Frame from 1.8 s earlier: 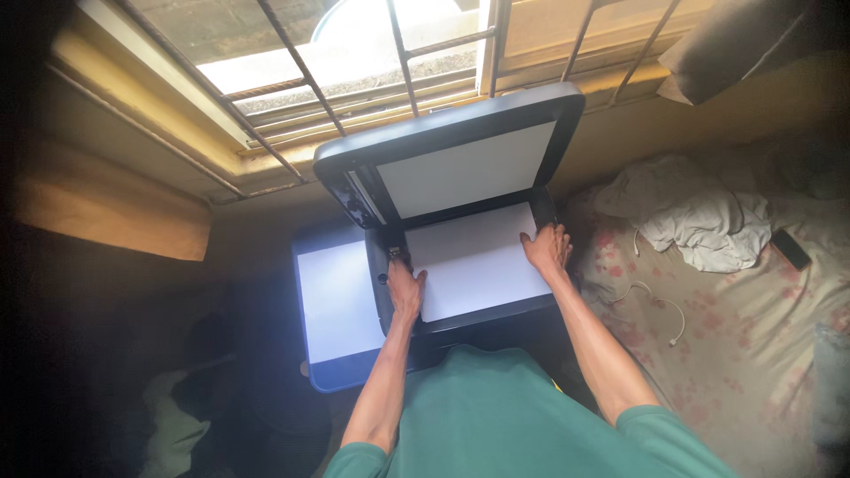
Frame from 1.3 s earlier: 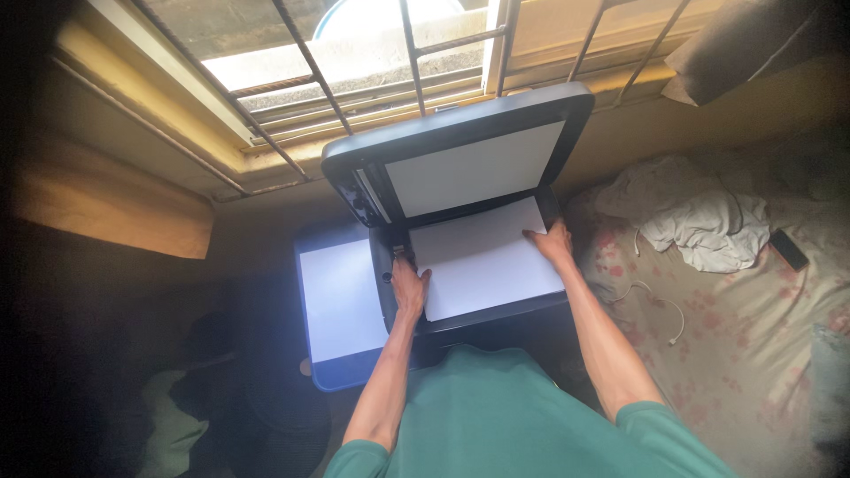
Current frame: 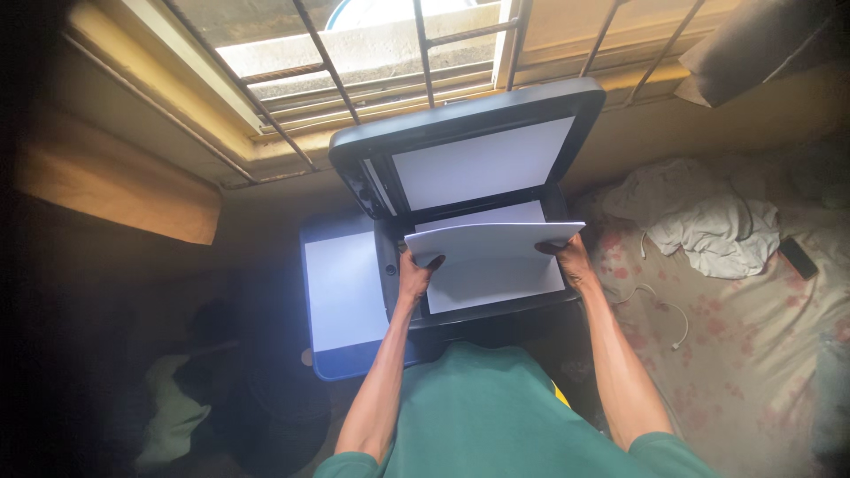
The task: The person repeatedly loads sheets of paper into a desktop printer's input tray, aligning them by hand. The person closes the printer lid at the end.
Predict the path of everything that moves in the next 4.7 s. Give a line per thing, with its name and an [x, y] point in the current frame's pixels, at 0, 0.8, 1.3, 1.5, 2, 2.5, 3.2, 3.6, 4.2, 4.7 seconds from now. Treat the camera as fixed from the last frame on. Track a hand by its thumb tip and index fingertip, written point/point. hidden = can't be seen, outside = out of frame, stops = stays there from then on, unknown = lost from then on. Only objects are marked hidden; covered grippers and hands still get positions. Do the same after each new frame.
stack of white paper: [493, 244] [485, 259] [481, 261] [480, 259] [482, 257] [485, 254] [489, 246] [490, 240] [486, 250] [480, 253]
left hand: [444, 257]/[439, 247] [444, 265]/[430, 251] [439, 269]/[424, 259] [439, 268]/[424, 258] [437, 266]/[422, 259] [438, 264]/[421, 255] [440, 255]/[419, 239] [439, 252]/[431, 244] [451, 264]/[436, 253] [448, 267]/[431, 255]
right hand: [536, 248]/[540, 235] [526, 245]/[538, 227] [526, 249]/[541, 226] [525, 248]/[541, 226] [530, 246]/[544, 224] [526, 243]/[541, 219] [541, 248]/[540, 237] [535, 243]/[537, 232] [526, 244]/[539, 232] [519, 242]/[532, 225]

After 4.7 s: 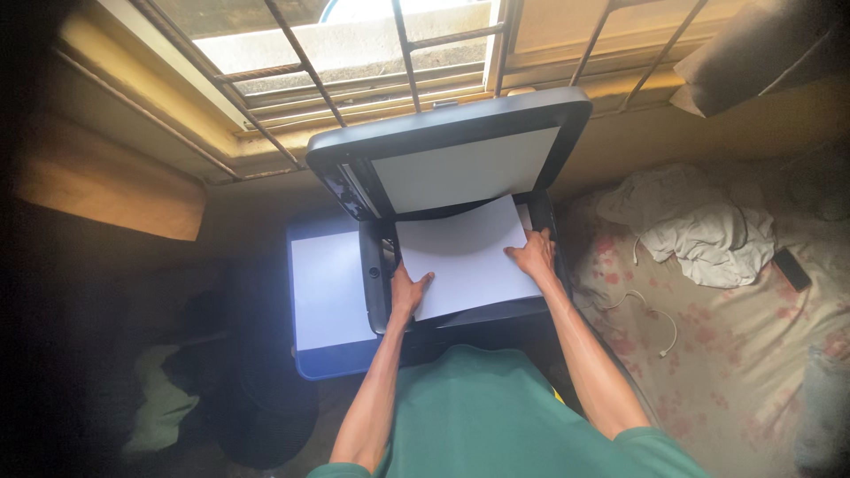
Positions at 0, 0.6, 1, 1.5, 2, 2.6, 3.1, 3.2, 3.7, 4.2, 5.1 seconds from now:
stack of white paper: [465, 260] [466, 260] [466, 258] [469, 258] [473, 250] [476, 244] [477, 243] [476, 241] [477, 242] [477, 244] [475, 237]
left hand: [432, 274]/[415, 261] [431, 273]/[415, 259] [431, 273]/[415, 260] [430, 273]/[413, 261] [430, 268]/[412, 255] [420, 250]/[408, 237] [422, 253]/[413, 246] [421, 253]/[413, 245] [419, 254]/[413, 245] [422, 259]/[410, 247] [410, 258]/[406, 249]
right hand: [505, 250]/[518, 232] [505, 250]/[519, 233] [506, 249]/[518, 229] [509, 243]/[532, 217] [522, 248]/[522, 242] stops

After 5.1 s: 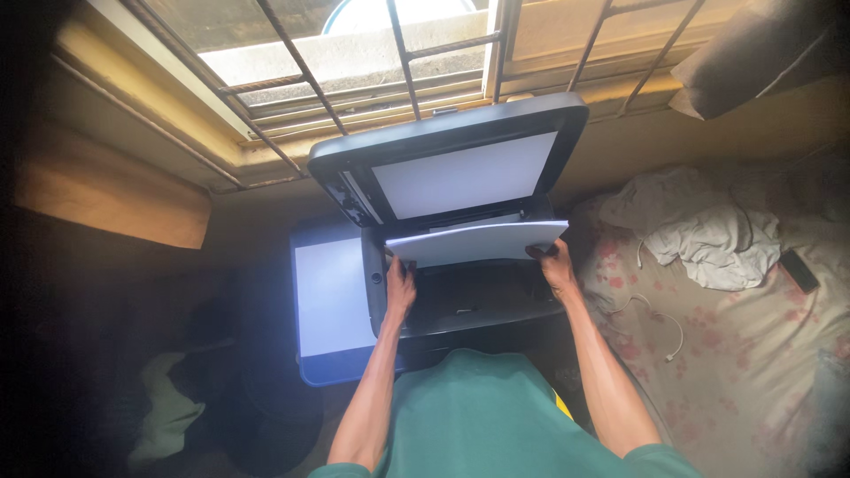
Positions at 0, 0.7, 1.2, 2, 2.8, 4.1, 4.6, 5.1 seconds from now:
stack of white paper: [477, 242] [476, 245] [470, 260] stops
left hand: [412, 262]/[408, 253] [417, 279]/[409, 260] [420, 282]/[397, 272] [417, 289]/[404, 277] stops
right hand: [526, 250]/[526, 243] [532, 250]/[530, 240] [522, 260]/[532, 246] [519, 262]/[540, 243] [521, 262]/[540, 245] [527, 267]/[536, 248] stops

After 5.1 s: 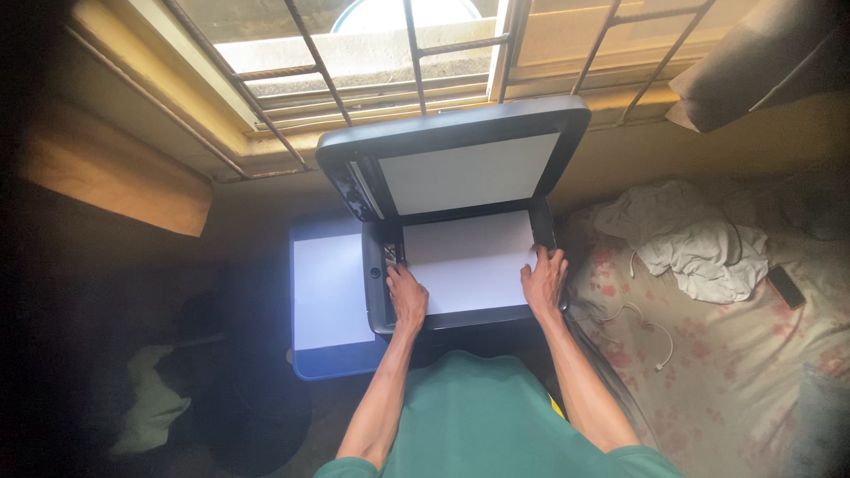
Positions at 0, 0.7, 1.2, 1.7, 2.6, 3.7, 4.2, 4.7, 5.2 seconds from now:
white paper sheet: [331, 291] [331, 291] [331, 291] [331, 291] [342, 282] [332, 281] [303, 281] [341, 274] [443, 259]
left hand: [414, 286]/[403, 267] [416, 284]/[400, 264] [368, 286]/[356, 277] [322, 316]/[306, 310] [328, 329]/[310, 319] [325, 329]/[310, 320] [290, 291]/[252, 266] [283, 272]/[285, 265] [381, 270]/[384, 270]
right hand: [526, 267]/[536, 247] [520, 265]/[534, 247] [402, 288]/[397, 272] [333, 328]/[334, 304] [353, 313]/[370, 294] [348, 303]/[357, 294] [328, 299]/[333, 298] [380, 250]/[386, 246] [490, 262]/[508, 245]

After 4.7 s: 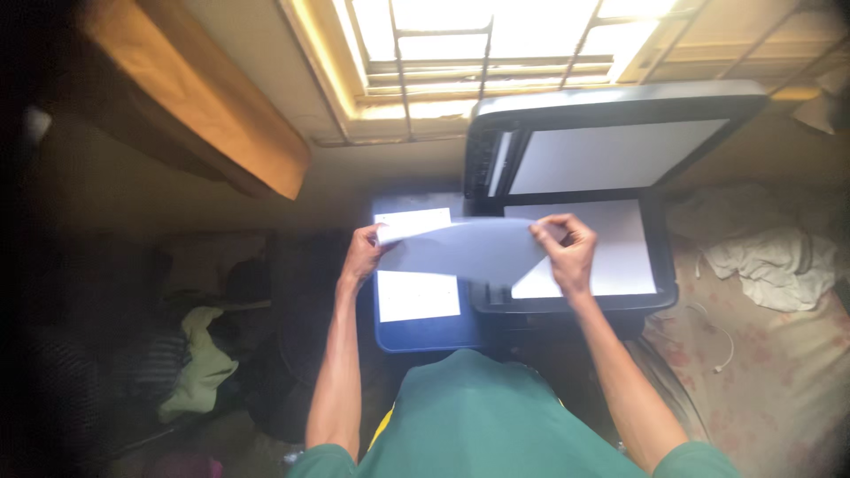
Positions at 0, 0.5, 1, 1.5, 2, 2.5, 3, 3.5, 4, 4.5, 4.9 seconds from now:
white paper sheet: [462, 248] [558, 246] [582, 255] [584, 254] [583, 256] [584, 257] [572, 243] stops
printed sheet with handwritten back: [417, 283] [417, 283] [417, 283] [417, 283] [417, 283] [417, 283] [417, 283] [417, 283] [417, 283] [406, 259] [392, 252]
left hand: [401, 240]/[401, 233] [493, 250]/[490, 250] [515, 262]/[505, 258] [517, 264]/[507, 257] [517, 267]/[503, 255] [515, 264]/[503, 256] [434, 259]/[429, 260] [390, 284]/[379, 279] [393, 297]/[373, 286] [394, 296]/[375, 287] [391, 276]/[377, 261]
right hand: [531, 228]/[535, 225] [616, 255]/[634, 239] [632, 253]/[652, 242] [632, 255]/[655, 243] [629, 258]/[656, 246] [634, 254]/[655, 244] [486, 254]/[485, 250] [421, 287]/[433, 274] [424, 284]/[443, 270] [428, 281]/[436, 265] [416, 266]/[408, 254]

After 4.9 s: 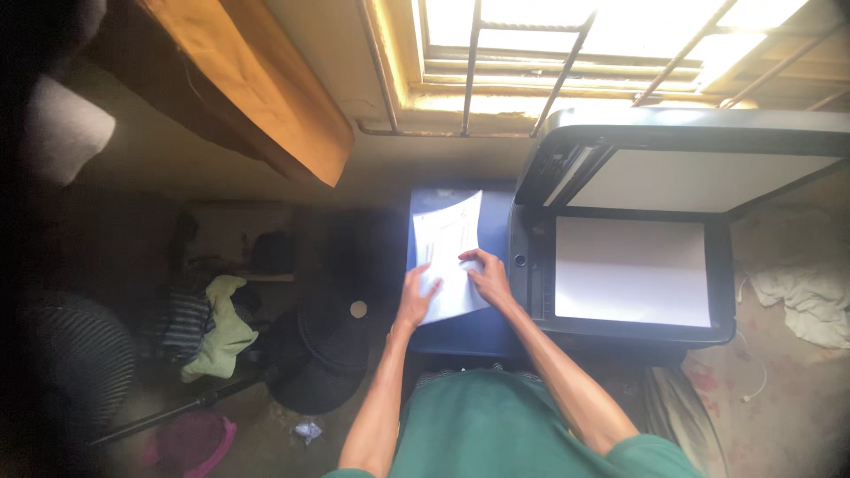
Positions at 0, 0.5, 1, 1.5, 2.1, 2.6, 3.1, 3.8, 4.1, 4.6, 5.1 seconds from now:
printed sheet with handwritten back: [449, 256] [531, 271] [625, 282] [631, 293] [623, 285] [628, 287] [624, 279] stops
left hand: [443, 280]/[428, 262] [487, 233]/[475, 191] [550, 264]/[558, 261] [554, 288]/[574, 278] [543, 275]/[558, 273] [571, 284]/[566, 276] [568, 280]/[564, 273] [563, 274]/[556, 266] [561, 274]/[551, 261] [569, 281]/[559, 260] [574, 283]/[562, 259]
right hand: [471, 273]/[463, 259] [594, 283]/[569, 225] [737, 317]/[718, 296] [704, 327]/[710, 317] [721, 329]/[707, 312] [698, 311]/[690, 304] [697, 302]/[686, 295] [694, 299]/[687, 295] [694, 301]/[713, 289] [687, 294]/[708, 286] [688, 278]/[706, 282]

